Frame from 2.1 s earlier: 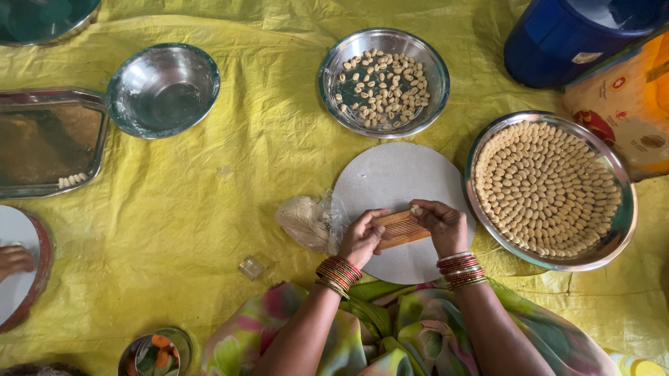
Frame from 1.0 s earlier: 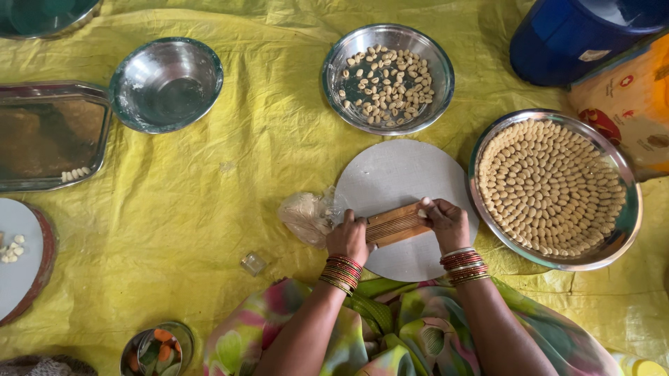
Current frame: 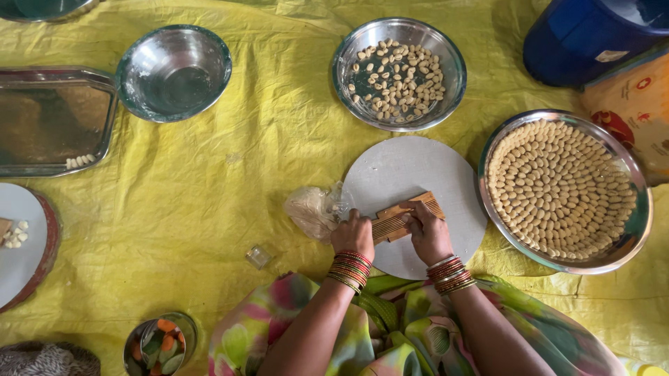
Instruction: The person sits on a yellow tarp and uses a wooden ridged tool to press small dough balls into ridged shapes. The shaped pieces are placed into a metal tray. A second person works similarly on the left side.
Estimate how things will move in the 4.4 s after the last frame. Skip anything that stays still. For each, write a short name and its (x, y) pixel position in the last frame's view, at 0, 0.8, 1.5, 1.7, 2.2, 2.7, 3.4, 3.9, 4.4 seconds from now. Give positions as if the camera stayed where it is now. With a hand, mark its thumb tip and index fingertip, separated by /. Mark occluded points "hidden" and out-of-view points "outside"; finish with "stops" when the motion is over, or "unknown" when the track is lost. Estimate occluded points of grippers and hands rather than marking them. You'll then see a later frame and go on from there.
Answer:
small dough piece: hidden hidden (385, 224) (387, 224) (396, 220) (403, 218) (404, 219) hidden hidden
left hand: (361, 240)/(362, 232) (367, 237)/(365, 230) (363, 241)/(361, 230) (362, 241)/(361, 230) (362, 241)/(360, 232) (361, 241)/(360, 233) (363, 241)/(362, 232) (369, 244)/(365, 230) (397, 197)/(403, 190)
right hand: (405, 217)/(404, 208) (383, 230)/(380, 219) (385, 225)/(388, 216) (387, 223)/(391, 217) (396, 219)/(401, 213) (409, 219)/(413, 214) (401, 220)/(407, 208) (443, 180)/(427, 178) (395, 244)/(396, 220)

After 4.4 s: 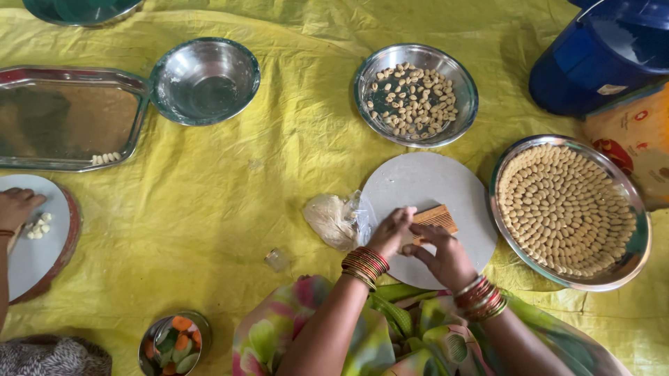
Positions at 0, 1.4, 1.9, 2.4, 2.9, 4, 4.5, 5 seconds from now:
wooden ridged tool: (422, 227) (422, 227) (422, 227) (413, 231) stops
left hand: (412, 207)/(415, 203) (396, 220)/(405, 225) (406, 224)/(409, 237) (376, 250)/(379, 227) (376, 252)/(379, 237) stops
right hand: (409, 252)/(410, 230) (443, 220)/(435, 215) (422, 229)/(417, 224) (428, 222)/(427, 219) (425, 228)/(421, 230) (402, 238)/(401, 229) (402, 235)/(407, 230) (410, 233)/(415, 229)

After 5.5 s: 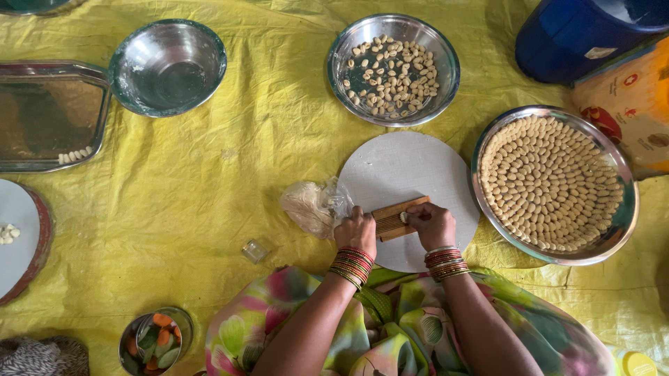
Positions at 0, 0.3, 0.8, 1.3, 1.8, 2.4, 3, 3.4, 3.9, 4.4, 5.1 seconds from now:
wooden ridged tool: (394, 221) (395, 222) (395, 221) (397, 220) (406, 228) (393, 221) stops
hand-sized dough lump: hidden hidden hidden hidden hidden (383, 251) (404, 235) (420, 232) (420, 248) (415, 247) (407, 251)
small dough piece: (403, 217) (409, 216) (414, 216) (422, 215) hidden hidden hidden hidden hidden hidden hidden
left hand: (359, 240)/(359, 235) (361, 238)/(361, 230) (361, 238)/(361, 233) (365, 237)/(365, 231) (393, 215)/(379, 210) (379, 211)/(397, 203) (370, 249)/(359, 237) (164, 275)/(137, 279) (132, 305)/(119, 311) (132, 324)/(131, 327) (150, 319)/(134, 331)
right hand: (406, 217)/(411, 212) (415, 217)/(420, 211) (427, 204)/(427, 200) (419, 217)/(423, 209) (442, 157)/(438, 146) (385, 262)/(389, 242) (417, 222)/(411, 217) (440, 212)/(421, 224) (421, 217)/(419, 235) (410, 219)/(412, 235) (401, 225)/(406, 240)

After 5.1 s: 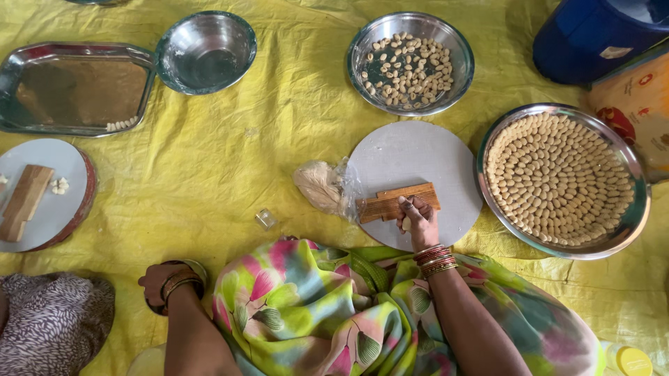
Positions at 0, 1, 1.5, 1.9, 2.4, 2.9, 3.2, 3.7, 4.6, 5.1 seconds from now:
hand-sized dough lump: (406, 223) (416, 208) (409, 210) (404, 206) (398, 202) (391, 197) (396, 206) (394, 204) (375, 203) hidden
small dough piece: hidden hidden hidden hidden hidden hidden hidden hidden (425, 177) (414, 186)
left hand: (180, 268)/(166, 276) (403, 233)/(404, 228) (405, 270)/(417, 271) unknown
right hand: (402, 199)/(405, 214) (425, 180)/(420, 198) (407, 185)/(408, 202) (412, 182)/(412, 198) (428, 184)/(424, 198) (393, 199)/(393, 186) (399, 205)/(398, 192) (405, 201)/(399, 189) (438, 180)/(432, 176) (416, 185)/(414, 183)

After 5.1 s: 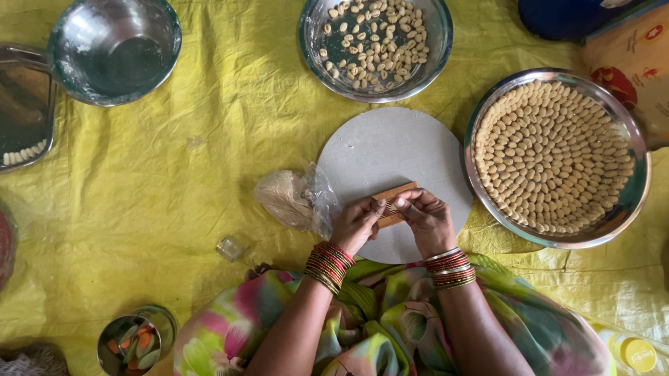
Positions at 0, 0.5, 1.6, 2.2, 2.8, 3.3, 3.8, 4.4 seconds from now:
left hand: (383, 201)/(384, 216) (380, 215)/(369, 208) (362, 224)/(354, 203) (352, 216)/(354, 206) (353, 213)/(353, 203) (356, 213)/(356, 206) (356, 216)/(354, 205) (358, 218)/(355, 205)
right hand: (402, 201)/(400, 199) (406, 198)/(403, 192) (424, 190)/(420, 183) (409, 196)/(407, 188) (398, 194)/(396, 187) (413, 188)/(416, 183) (381, 208)/(378, 197) (380, 205)/(384, 196)

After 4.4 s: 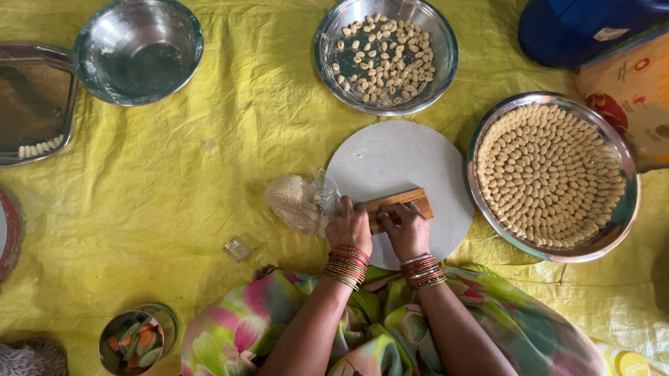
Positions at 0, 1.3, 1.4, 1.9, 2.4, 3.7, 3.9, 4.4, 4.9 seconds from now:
left hand: (359, 228)/(356, 215) (359, 224)/(358, 214) (359, 224)/(358, 214) (359, 223)/(357, 213) (357, 227)/(355, 212) (368, 219)/(389, 228) (380, 240)/(392, 245) (389, 251)/(390, 231) (375, 245)/(387, 242)
right hand: (381, 216)/(385, 207) (409, 209)/(416, 204) (410, 210)/(418, 205) (423, 202)/(423, 195) (413, 202)/(417, 197) (376, 276)/(377, 252) (381, 272)/(376, 262) (398, 248)/(395, 242) (421, 232)/(422, 224)

